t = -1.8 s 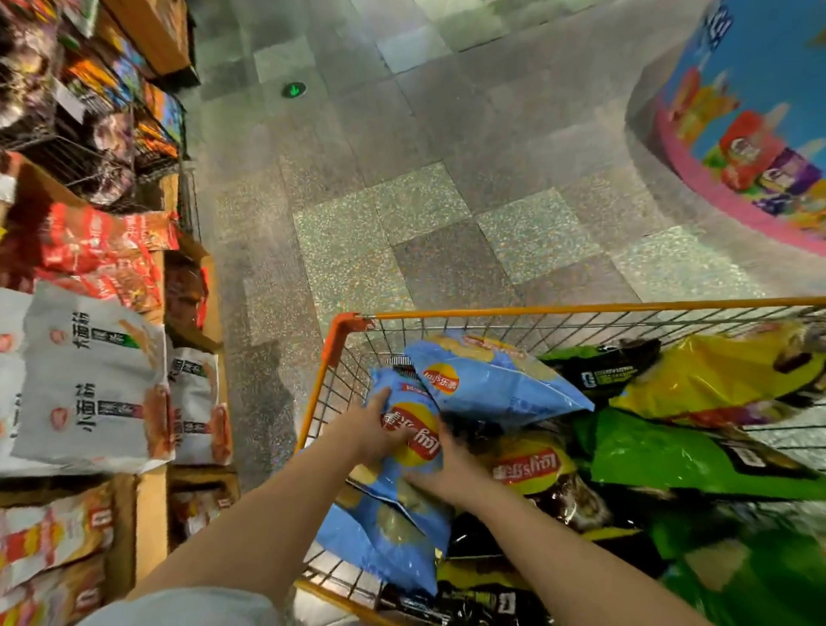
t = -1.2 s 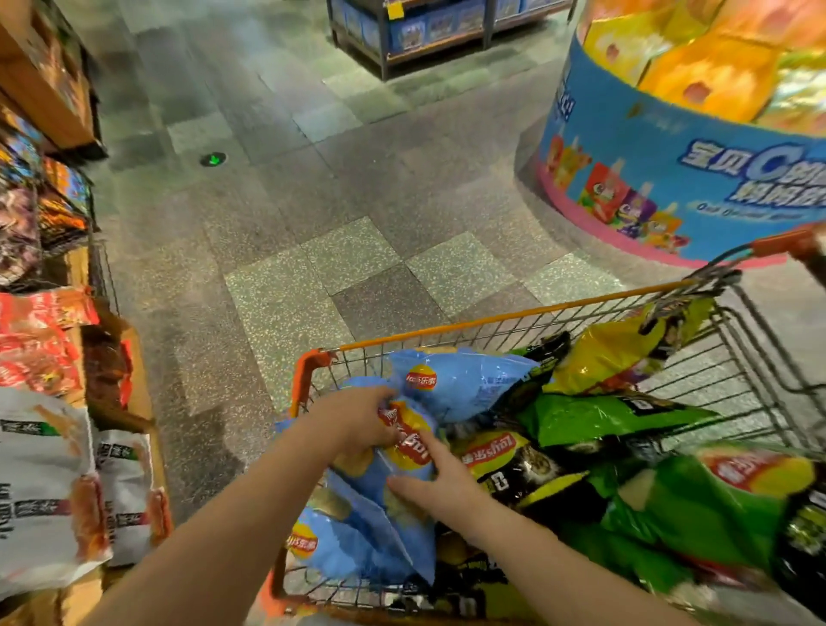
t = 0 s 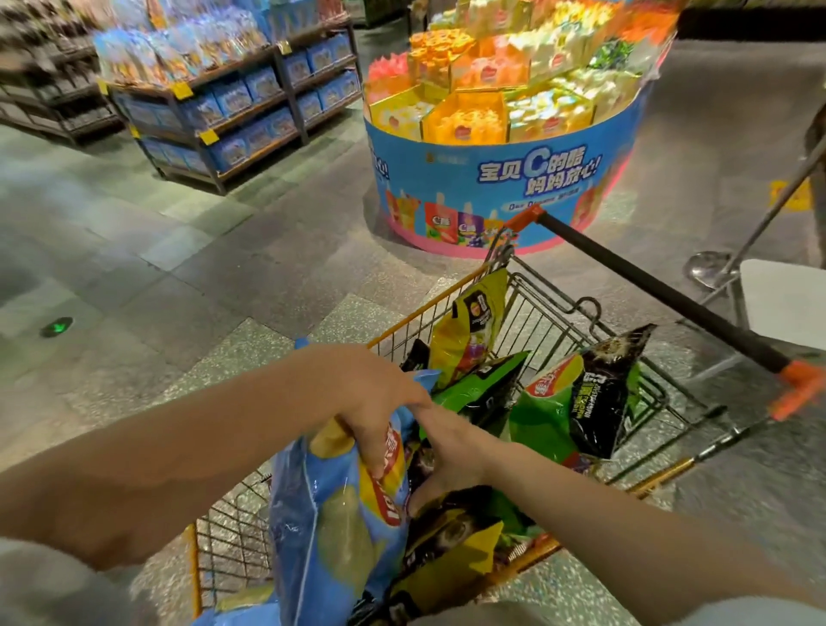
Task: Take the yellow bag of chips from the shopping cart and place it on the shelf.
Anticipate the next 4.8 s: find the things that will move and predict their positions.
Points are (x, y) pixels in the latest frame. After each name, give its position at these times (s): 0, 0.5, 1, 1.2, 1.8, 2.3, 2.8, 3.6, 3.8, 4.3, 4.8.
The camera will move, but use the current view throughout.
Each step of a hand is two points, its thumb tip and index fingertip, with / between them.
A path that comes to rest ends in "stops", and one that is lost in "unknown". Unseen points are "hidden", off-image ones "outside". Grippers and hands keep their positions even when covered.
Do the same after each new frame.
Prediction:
blue Lay's chip bag: (342, 503) (338, 426) (436, 377) (439, 364) (431, 360) (312, 511) hidden hidden hidden hidden hidden
right hand: (405, 503)/(377, 393) (390, 428)/(396, 342) (437, 407)/(484, 373) (446, 393)/(494, 374) (439, 397)/(475, 355) (365, 539)/(366, 471) unknown

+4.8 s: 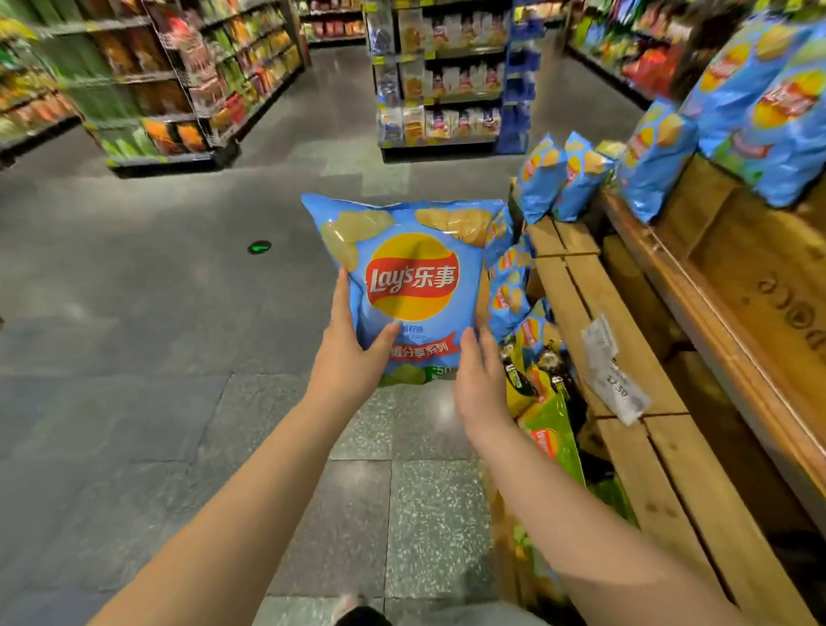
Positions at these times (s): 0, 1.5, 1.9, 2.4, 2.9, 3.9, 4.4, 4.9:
blue Lay's chip bag: (413, 287) (684, 164) (687, 178) (684, 158) (676, 152) hidden hidden hidden
left hand: (399, 319)/(346, 262) (655, 196)/(681, 157) (658, 209)/(680, 181) (654, 211)/(698, 162) (657, 203)/(695, 195) outside unknown
right hand: (464, 331)/(461, 312) (665, 221)/(695, 215) (667, 228)/(714, 237) (670, 209)/(716, 188) (665, 222)/(705, 214) outside unknown

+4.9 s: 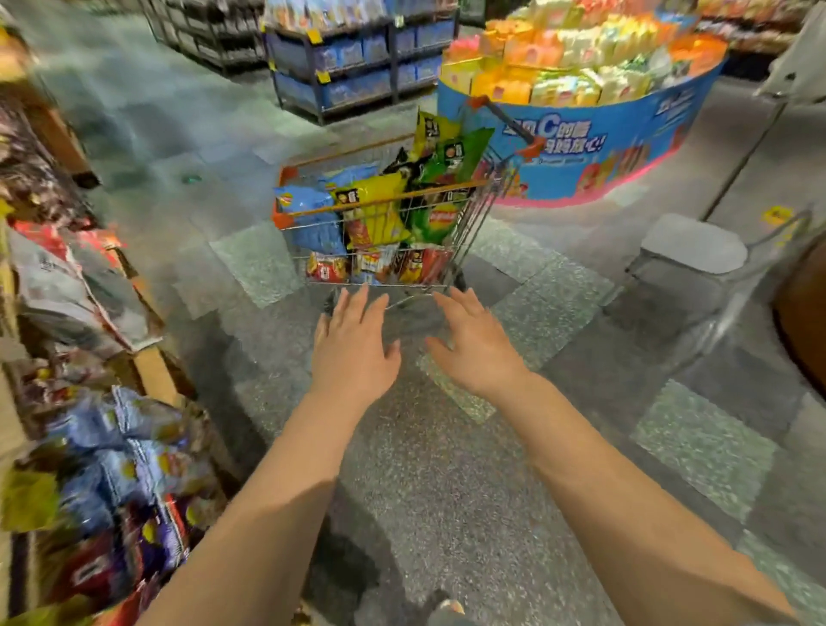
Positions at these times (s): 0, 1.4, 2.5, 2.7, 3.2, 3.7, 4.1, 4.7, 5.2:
blue Lay's chip bag: (348, 178) (348, 178) (348, 146) (346, 130) (353, 119) (359, 148) (366, 145) (355, 147) (313, 128)
left hand: (398, 332)/(380, 282) (323, 155)/(312, 156) (352, 138)/(352, 134) (352, 124)/(358, 116) (362, 106)/(386, 100) (370, 134)/(391, 123) (357, 133)/(336, 122) (373, 159)/(338, 150) (331, 149)/(290, 133)
right hand: (426, 332)/(434, 284) (358, 152)/(358, 152) (361, 128)/(369, 132) (365, 123)/(369, 120) (379, 138)/(379, 97) (383, 156)/(382, 144) (378, 164)/(386, 159) (376, 164)/(375, 158) (340, 140)/(333, 140)

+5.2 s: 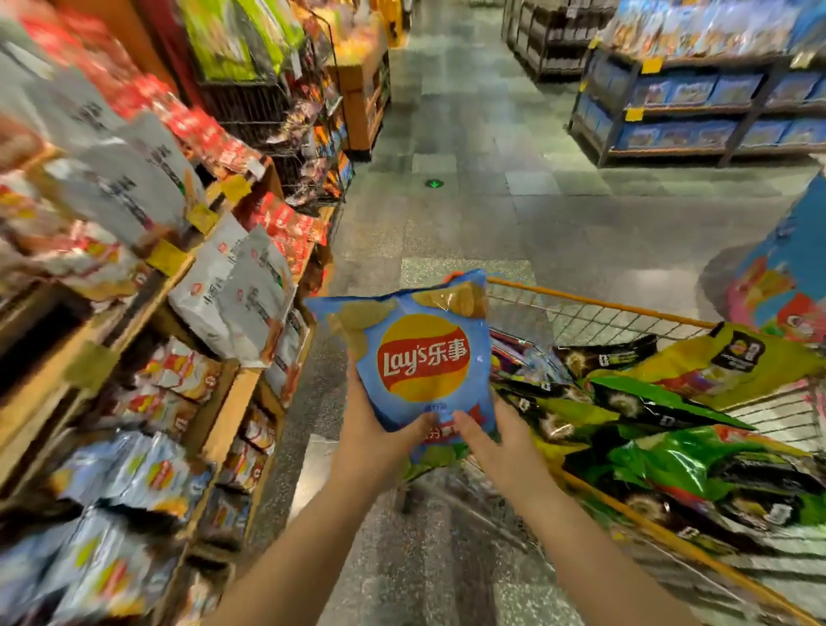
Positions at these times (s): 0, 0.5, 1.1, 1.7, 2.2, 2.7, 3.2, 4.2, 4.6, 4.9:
blue Lay's chip bag: (416, 365) outside hidden hidden hidden hidden hidden outside outside outside
left hand: (432, 412)/(377, 347) outside unknown
right hand: (454, 414)/(451, 389) outside unknown

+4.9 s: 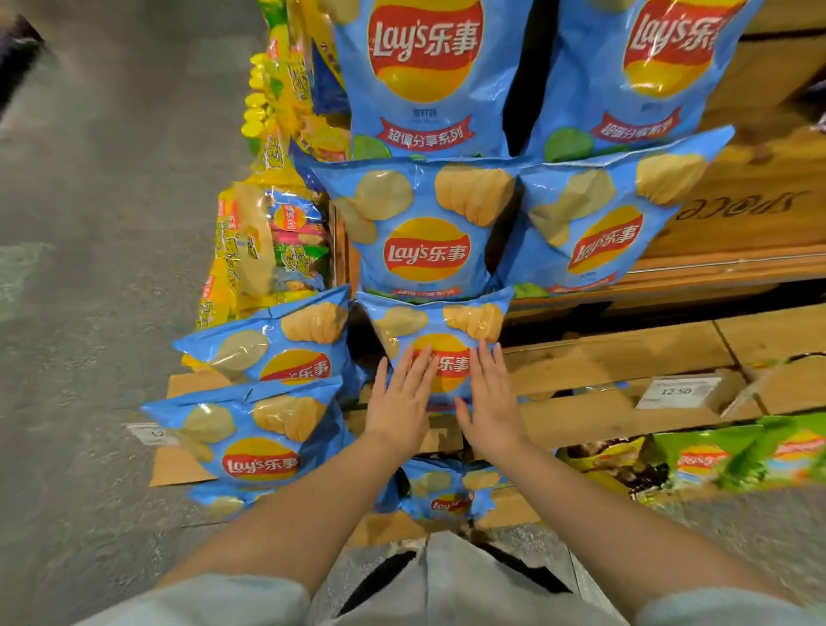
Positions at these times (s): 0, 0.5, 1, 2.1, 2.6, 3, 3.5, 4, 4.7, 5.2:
blue Lay's chip bag: (436, 348) (420, 354) stops
left hand: (428, 408)/(437, 353) (505, 398)/(505, 339) outside outside outside outside outside outside outside outside
right hand: (451, 395)/(470, 353) (509, 385)/(531, 346) outside outside outside outside outside outside outside outside

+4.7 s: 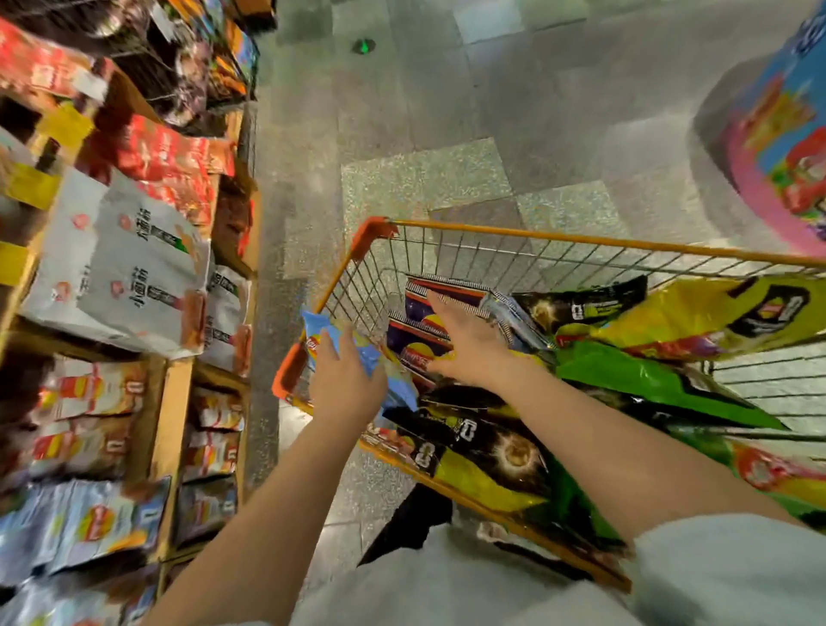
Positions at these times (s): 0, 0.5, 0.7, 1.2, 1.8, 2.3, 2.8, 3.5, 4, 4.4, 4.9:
blue Lay's chip bag: (361, 361) (362, 373) (362, 374) (367, 307) (475, 278) (465, 367) outside hidden hidden hidden hidden
left hand: (381, 358)/(343, 320) (389, 358)/(318, 319) (374, 364)/(326, 308) (336, 301)/(338, 211) (432, 44)/(426, 33) (455, 461)/(390, 384) outside unknown
right hand: (422, 365)/(427, 288) (396, 394)/(363, 320) (386, 396)/(355, 324) (393, 344)/(398, 226) (537, 322)/(565, 234) (508, 415)/(544, 332) outside unknown

